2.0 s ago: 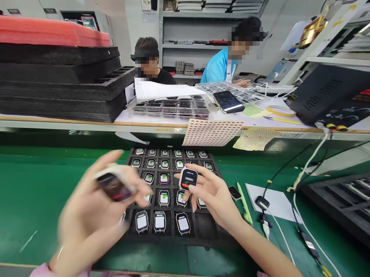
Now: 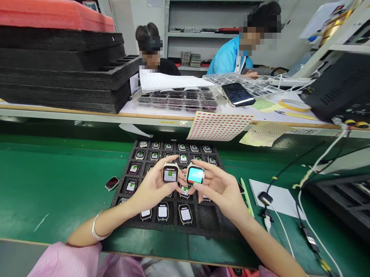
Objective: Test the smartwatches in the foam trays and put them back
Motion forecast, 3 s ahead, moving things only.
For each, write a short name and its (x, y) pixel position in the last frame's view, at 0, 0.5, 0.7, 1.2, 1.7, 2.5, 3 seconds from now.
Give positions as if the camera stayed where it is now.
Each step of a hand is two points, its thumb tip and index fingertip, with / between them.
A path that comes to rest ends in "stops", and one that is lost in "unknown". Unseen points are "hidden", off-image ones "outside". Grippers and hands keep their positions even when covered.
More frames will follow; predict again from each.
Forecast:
silver smartwatch: (170, 174) (181, 189) (195, 205) (206, 218) (206, 216) (205, 211) (205, 211)
silver smartwatch: (195, 175) (215, 202) (231, 213) (236, 220) (225, 211) stops
silver smartwatch: (163, 212) (163, 212) (163, 212) (163, 212) (164, 210) (167, 164) (167, 165)
silver smartwatch: (185, 214) (185, 214) (184, 214) (183, 214) (183, 214) (188, 169) (193, 175)
left hand: (182, 180)/(180, 156) (194, 206)/(187, 168) (202, 218)/(203, 190) (204, 230)/(201, 208) (161, 219)/(160, 205) (171, 178)/(173, 159) (169, 170)/(172, 159)
right hand: (195, 184)/(192, 160) (210, 202)/(207, 175) (226, 216)/(220, 198) (216, 217)/(208, 205) (185, 223)/(183, 206) (186, 176)/(184, 156) (195, 168)/(188, 163)

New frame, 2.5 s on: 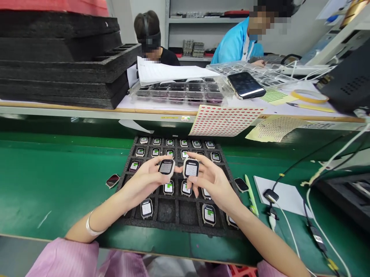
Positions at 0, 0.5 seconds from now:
silver smartwatch: (191, 168) (196, 175)
left hand: (172, 178)/(174, 157) (170, 171)/(173, 158)
right hand: (188, 176)/(187, 154) (199, 168)/(191, 162)

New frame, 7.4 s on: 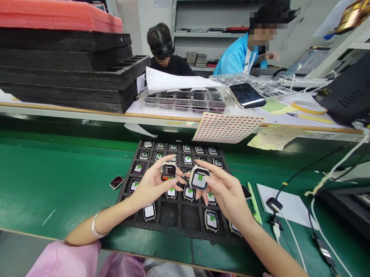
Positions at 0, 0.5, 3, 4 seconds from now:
silver smartwatch: (168, 172) (166, 171) (167, 212) (167, 212)
silver smartwatch: (199, 178) (198, 184) (192, 214) (192, 214)
silver smartwatch: hidden hidden (125, 202) (151, 165)
silver smartwatch: (150, 212) (150, 212) (150, 212) (178, 177)
left hand: (179, 177)/(177, 155) (175, 171)/(176, 159) (125, 210)/(129, 196) (156, 169)/(160, 152)
right hand: (204, 176)/(197, 160) (198, 191)/(194, 165) (145, 215)/(136, 206) (174, 184)/(175, 167)

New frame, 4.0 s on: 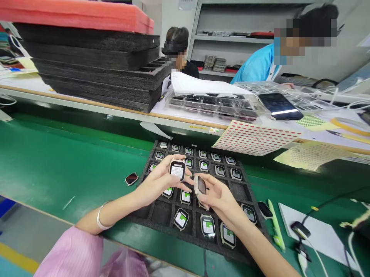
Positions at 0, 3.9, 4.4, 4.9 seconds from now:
silver smartwatch: (177, 171) (179, 191) (191, 187) (188, 184)
silver smartwatch: (201, 186) (216, 188) (221, 191) (220, 191)
left hand: (183, 175)/(186, 158) (187, 214)/(185, 169) (202, 202)/(202, 169) (196, 186)/(199, 164)
right hand: (196, 193)/(196, 174) (216, 194)/(213, 170) (222, 191)/(216, 175) (220, 199)/(215, 174)

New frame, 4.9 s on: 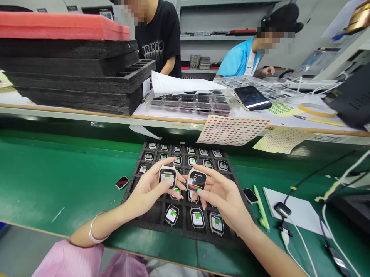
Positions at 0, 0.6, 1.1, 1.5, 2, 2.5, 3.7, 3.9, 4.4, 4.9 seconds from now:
silver smartwatch: (167, 178) (166, 178) (165, 175) (157, 181) (137, 196) (129, 203) (129, 203) (129, 203) hidden hidden
silver smartwatch: (197, 180) (200, 185) (193, 187) (186, 194) (157, 198) (150, 207) (150, 207) (150, 207) hidden hidden
smartwatch with dark screen: (122, 182) (122, 182) (122, 182) (122, 182) (122, 182) (119, 178) (90, 196) (105, 198) (140, 204) (193, 202)
black foam tray of smartwatches: (184, 187) (184, 187) (184, 187) (184, 187) (184, 187) (184, 187) (131, 184) (62, 176) (89, 163) (89, 163)
left hand: (173, 178)/(177, 158) (177, 186)/(177, 158) (174, 187)/(175, 156) (168, 194)/(166, 161) (141, 205)/(144, 185) (123, 180)/(121, 172) (96, 198)/(90, 189) unknown
right hand: (197, 188)/(193, 165) (200, 179)/(193, 170) (191, 194)/(187, 169) (185, 206)/(180, 176) (158, 209)/(151, 190) (157, 209)/(154, 192) (172, 173)/(180, 163) (118, 167)/(125, 157) (139, 194)/(138, 193) (214, 173)/(210, 174)

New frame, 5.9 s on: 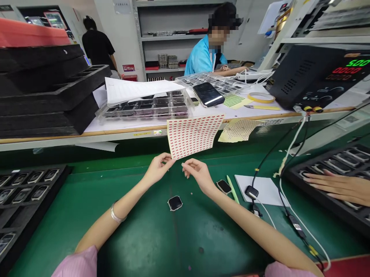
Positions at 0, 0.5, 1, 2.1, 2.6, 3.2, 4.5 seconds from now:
light green pen: (232, 189) (232, 189) (232, 189) (232, 189) (232, 189) (232, 189) (235, 199)
left hand: (176, 160)/(175, 160) (178, 157)/(179, 164) (178, 162)/(180, 166) (178, 160)/(178, 166) (177, 160)/(177, 166) (175, 158)/(176, 164) (206, 202)/(200, 190)
right hand: (183, 164)/(184, 168) (180, 162)/(177, 160) (180, 166)/(177, 164) (182, 166)/(176, 162) (186, 164)/(180, 162) (175, 200)/(173, 197) (229, 184)/(225, 187)

